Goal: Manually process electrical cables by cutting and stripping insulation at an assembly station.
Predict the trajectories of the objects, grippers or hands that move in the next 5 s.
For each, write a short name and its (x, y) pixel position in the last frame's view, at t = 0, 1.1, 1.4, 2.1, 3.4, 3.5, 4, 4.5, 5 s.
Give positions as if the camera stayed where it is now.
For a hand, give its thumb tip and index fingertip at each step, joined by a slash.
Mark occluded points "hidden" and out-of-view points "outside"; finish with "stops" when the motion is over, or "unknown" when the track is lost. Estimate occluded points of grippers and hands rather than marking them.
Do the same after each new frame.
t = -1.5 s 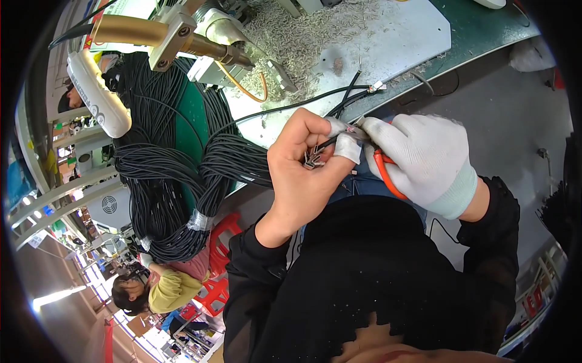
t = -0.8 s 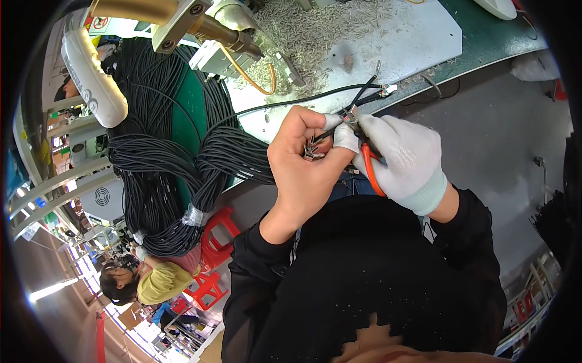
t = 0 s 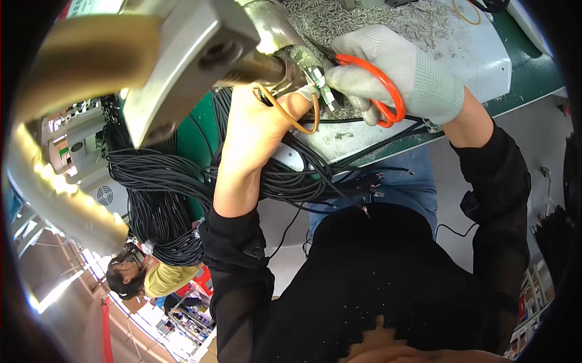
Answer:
orange-handled scissors: (356, 65) (440, 98) (386, 229) (440, 227) (397, 205) (397, 201) (401, 202) (404, 196) (392, 108)
bundle of black cables: (268, 180) (279, 190) (249, 187) (266, 208) (255, 193) (255, 192) (253, 194) (254, 193) (234, 182)
black cable with connector: (293, 93) (375, 100) hidden hidden hidden hidden hidden hidden hidden
black cable with connector: hidden hidden hidden (394, 216) (349, 181) (348, 179) (349, 179) (355, 175) (282, 128)
left hand: (308, 92)/(301, 86) (267, 145)/(264, 128) (374, 209)/(380, 179) (381, 230)/(399, 237) (373, 175)/(357, 174) (372, 174)/(355, 171) (376, 178)/(356, 169) (382, 174)/(361, 170) (301, 119)/(297, 114)
right hand: (331, 80)/(351, 90) (408, 121)/(404, 100) (379, 233)/(383, 213) (428, 220)/(424, 240) (390, 190)/(400, 176) (382, 201)/(388, 186) (392, 197)/(394, 179) (393, 192)/(396, 175) (374, 106)/(385, 113)

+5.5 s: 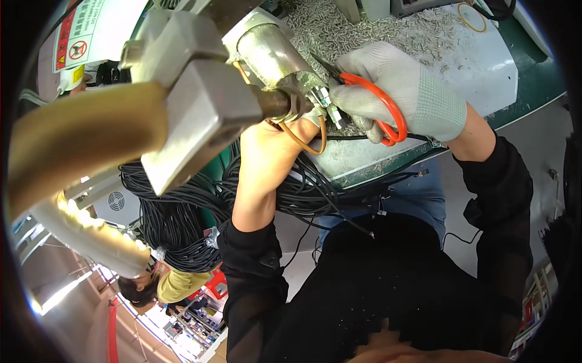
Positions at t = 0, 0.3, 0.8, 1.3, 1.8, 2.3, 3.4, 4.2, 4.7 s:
orange-handled scissors: (359, 84) (356, 83) (358, 85) (445, 183) (411, 212) (421, 247) (398, 218) (401, 217) (419, 181)
bundle of black cables: (282, 191) (284, 192) (289, 192) (250, 198) (264, 201) (269, 203) (256, 204) (255, 203) (250, 194)
black cable with connector: hidden hidden hidden hidden (365, 221) (377, 242) (344, 204) (345, 196) (305, 170)
left hand: (316, 112)/(315, 111) (316, 114)/(308, 113) (313, 109)/(307, 123) (351, 224)/(345, 168) (376, 226)/(373, 169) (366, 249)/(393, 252) (369, 200)/(360, 197) (373, 194)/(359, 189) (331, 159)/(327, 148)
right hand: (340, 110)/(356, 109) (335, 104)/(350, 106) (343, 121)/(352, 105) (431, 177)/(431, 160) (392, 214)/(400, 206) (406, 246)/(417, 261) (399, 206)/(398, 189) (386, 213)/(389, 201) (393, 182)/(399, 176)

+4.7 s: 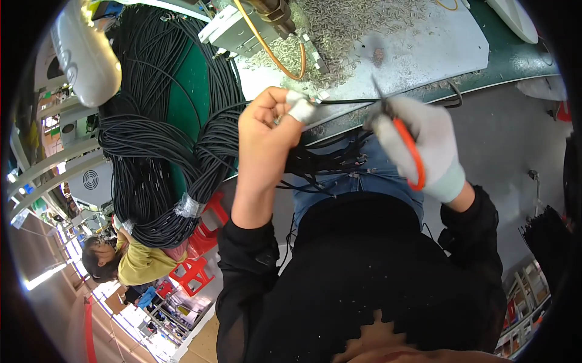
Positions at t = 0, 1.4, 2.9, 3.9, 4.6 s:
orange-handled scissors: (398, 125) (339, 37) (360, 161) (354, 155) (363, 160)
bundle of black cables: (226, 138) (271, 135) (220, 142) stops
black cable with connector: (284, 116) (303, 61) (297, 148) (295, 138) (297, 141)
left hand: (310, 105)/(306, 96) (295, 69)/(287, 76) (318, 138)/(307, 128) (317, 127)/(298, 123) (318, 126)/(299, 125)
right hand: (372, 124)/(378, 123) (316, 46)/(343, 63) (356, 158)/(354, 134) (351, 150)/(351, 131) (356, 156)/(362, 141)

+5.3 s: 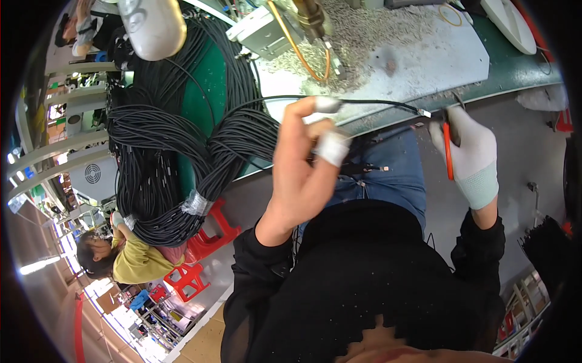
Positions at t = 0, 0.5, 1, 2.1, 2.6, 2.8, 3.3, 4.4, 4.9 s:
orange-handled scissors: (447, 132) (382, 168) (400, 151) (392, 145) (387, 169) (377, 156) (397, 82) (349, 44) (348, 44)
bundle of black cables: (244, 134) (249, 140) (250, 138) (239, 137) (245, 139) (246, 139) (234, 139) (236, 117) (235, 122)
black cable with connector: hidden hidden (361, 158) (316, 143) (327, 138) (331, 136) (291, 94) (313, 62) (298, 67)
left hand: (344, 156)/(324, 102) (368, 189)/(362, 100) (372, 181)/(366, 109) (339, 136)/(331, 127) (352, 134)/(334, 126) (356, 135)/(336, 128) (306, 89)/(304, 86) (316, 70)/(310, 71) (315, 69)/(313, 68)
right hand: (432, 133)/(434, 122) (372, 168)/(369, 150) (383, 153)/(384, 142) (382, 138)/(382, 117) (374, 166)/(372, 142) (373, 149)/(372, 128) (380, 87)/(381, 94) (331, 56)/(346, 67) (326, 55)/(346, 64)

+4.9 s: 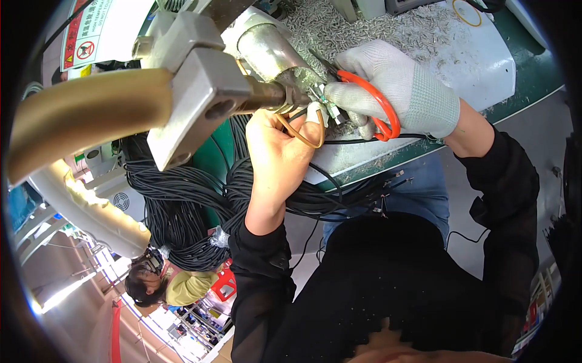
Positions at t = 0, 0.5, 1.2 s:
black cable with connector: (298, 113) (301, 117) (309, 107)
left hand: (320, 111)/(318, 105) (318, 115)/(319, 109) (316, 116)/(304, 97)

